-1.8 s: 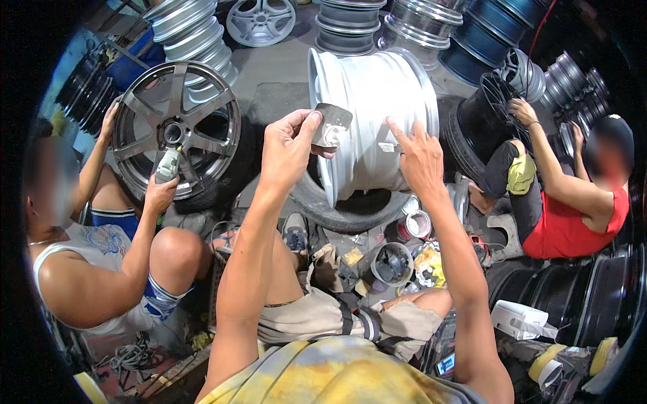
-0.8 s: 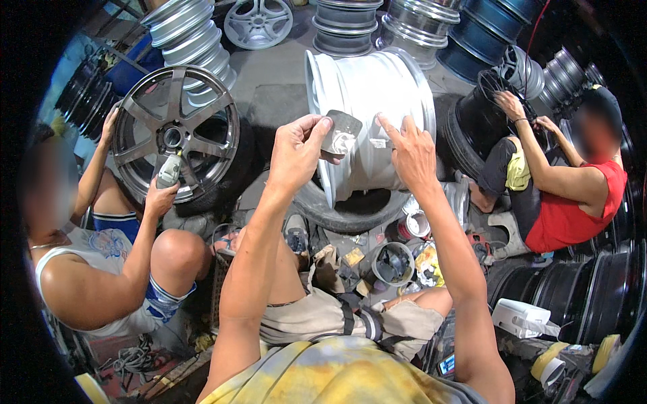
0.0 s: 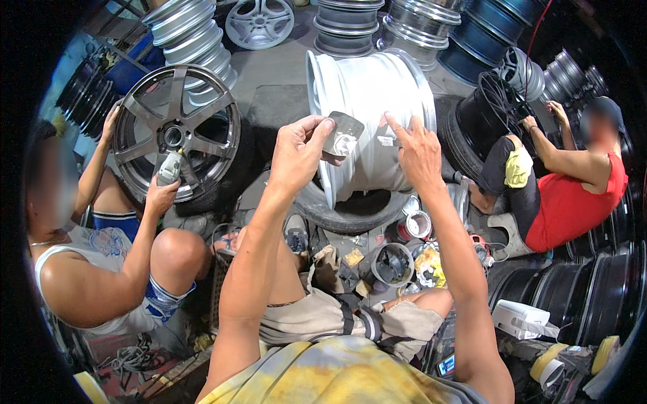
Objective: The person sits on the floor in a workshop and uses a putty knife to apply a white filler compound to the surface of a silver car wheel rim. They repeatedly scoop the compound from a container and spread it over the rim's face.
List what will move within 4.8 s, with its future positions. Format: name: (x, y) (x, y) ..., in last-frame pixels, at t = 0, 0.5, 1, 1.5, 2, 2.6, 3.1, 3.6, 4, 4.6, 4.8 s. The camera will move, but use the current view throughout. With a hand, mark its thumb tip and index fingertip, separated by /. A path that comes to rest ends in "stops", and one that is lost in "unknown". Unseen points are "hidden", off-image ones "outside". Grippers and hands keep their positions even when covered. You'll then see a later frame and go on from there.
metal plate with white filler: (342, 135) (323, 124) (312, 117) (306, 115) (308, 117) (311, 118) (328, 127) (311, 118) stops
small putty knife blade: (386, 135) (380, 141) (386, 141) (354, 149) (354, 153) (360, 147) (357, 163) (360, 149) (360, 147) (354, 176) (352, 166)
left hand: (332, 121)/(341, 128) (313, 111)/(323, 117) (301, 105)/(311, 109) (294, 105)/(303, 109) (294, 105)/(304, 110) (298, 107)/(309, 112) (318, 116)/(323, 119) (297, 105)/(306, 109) stops
right hand: (409, 140)/(389, 116) (404, 142)/(385, 120) (407, 147)/(390, 122) (367, 154)/(348, 126) (370, 154)/(349, 130) (373, 151)/(353, 130) (369, 159)/(337, 139) (370, 157)/(350, 129) (374, 153)/(351, 126) (372, 169)/(350, 146) (370, 157)/(348, 137)

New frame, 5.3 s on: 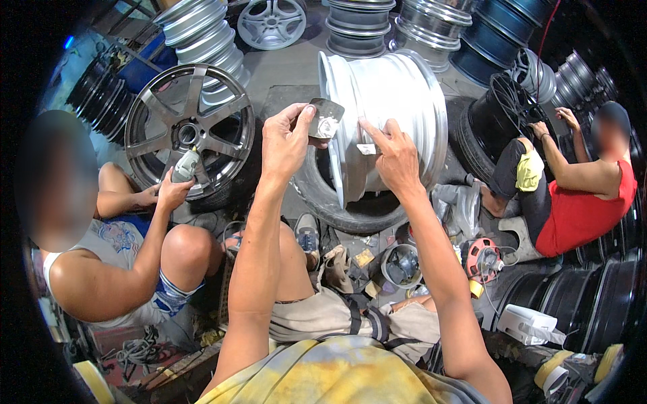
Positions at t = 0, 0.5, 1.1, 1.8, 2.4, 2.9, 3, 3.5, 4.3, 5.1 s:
metal plate with white filler: (325, 119) (319, 119) (343, 190) (351, 244) hidden hidden hidden hidden hidden hidden
small putty knife blade: (367, 144) (361, 154) (397, 264) (401, 279) (395, 273) (390, 276) (391, 274) hidden hidden hidden
beige rag: (339, 269) (339, 269) (339, 269) (339, 269) (338, 261) (356, 279) (360, 278) (391, 292) (399, 307) (401, 300)
left hand: (313, 106)/(322, 110) (306, 106)/(314, 109) (340, 177)/(339, 176) (351, 248)/(345, 243) (333, 252)/(325, 249) (345, 237)/(354, 240) (345, 237)/(360, 239) (378, 276)/(385, 263) (373, 279)/(379, 274) (393, 283)/(402, 272)
right hand: (382, 143)/(362, 121) (379, 156)/(360, 130) (393, 264)/(395, 251) (400, 276)/(402, 268) (391, 275)/(392, 265) (395, 277)/(394, 263) (399, 280)/(394, 266) (384, 293)/(384, 271) (389, 306)/(385, 285) (415, 297)/(413, 285)

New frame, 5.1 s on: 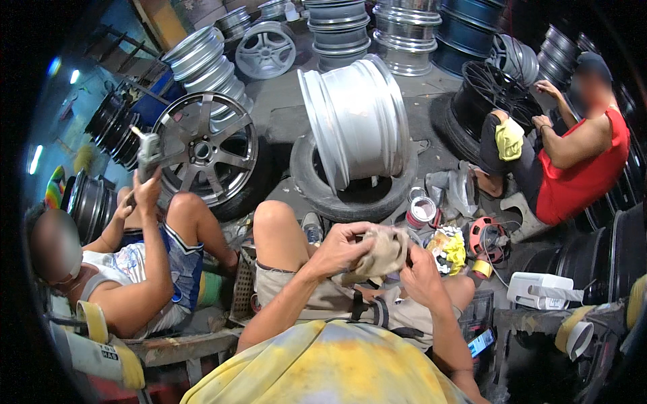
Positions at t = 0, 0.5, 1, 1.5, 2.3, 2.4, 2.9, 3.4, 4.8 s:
metal plate with white filler: hidden (367, 246) (367, 246) (367, 246) (367, 246) (367, 246) (368, 243) (371, 234) (440, 190)
small putty knife blade: hidden hidden hidden (404, 279) (402, 285) (400, 285) (396, 285) (405, 279) (436, 206)
beige rag: (379, 255) (372, 311) (342, 268) stops
left hand: (373, 243)/(381, 233) (372, 311)/(371, 304) (332, 261)/(338, 256) (359, 244)/(359, 240) (366, 246)/(367, 238) (366, 246)/(368, 238) (366, 243)/(370, 238) (368, 239)/(369, 236) (424, 183)/(424, 183)
right hand: (396, 255)/(394, 244) (390, 318)/(395, 315) (440, 285)/(437, 287) (418, 281)/(418, 284) (409, 290)/(410, 288) (406, 290)/(408, 288) (403, 289)/(405, 289) (410, 270)/(410, 272) (438, 220)/(436, 221)

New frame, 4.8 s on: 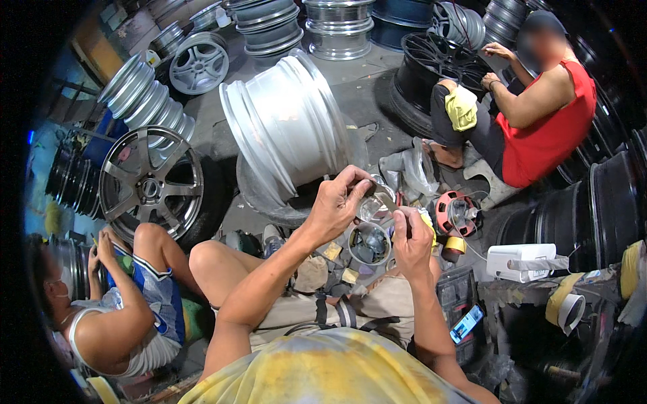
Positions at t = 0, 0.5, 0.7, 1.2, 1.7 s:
metal plate with white filler: (375, 203) (370, 204) (368, 202) (335, 231) (334, 244)
small putty knife blade: (387, 202) (391, 201) (381, 212) (357, 244) (358, 246)
left hand: (368, 182)/(369, 181) (368, 179)/(369, 178) (365, 179)/(367, 177) (338, 224)/(336, 222) (336, 240)/(334, 239)
right hand: (392, 217)/(391, 218) (399, 214)/(399, 214) (395, 219)/(394, 218) (368, 251)/(367, 254) (366, 245)/(364, 246)

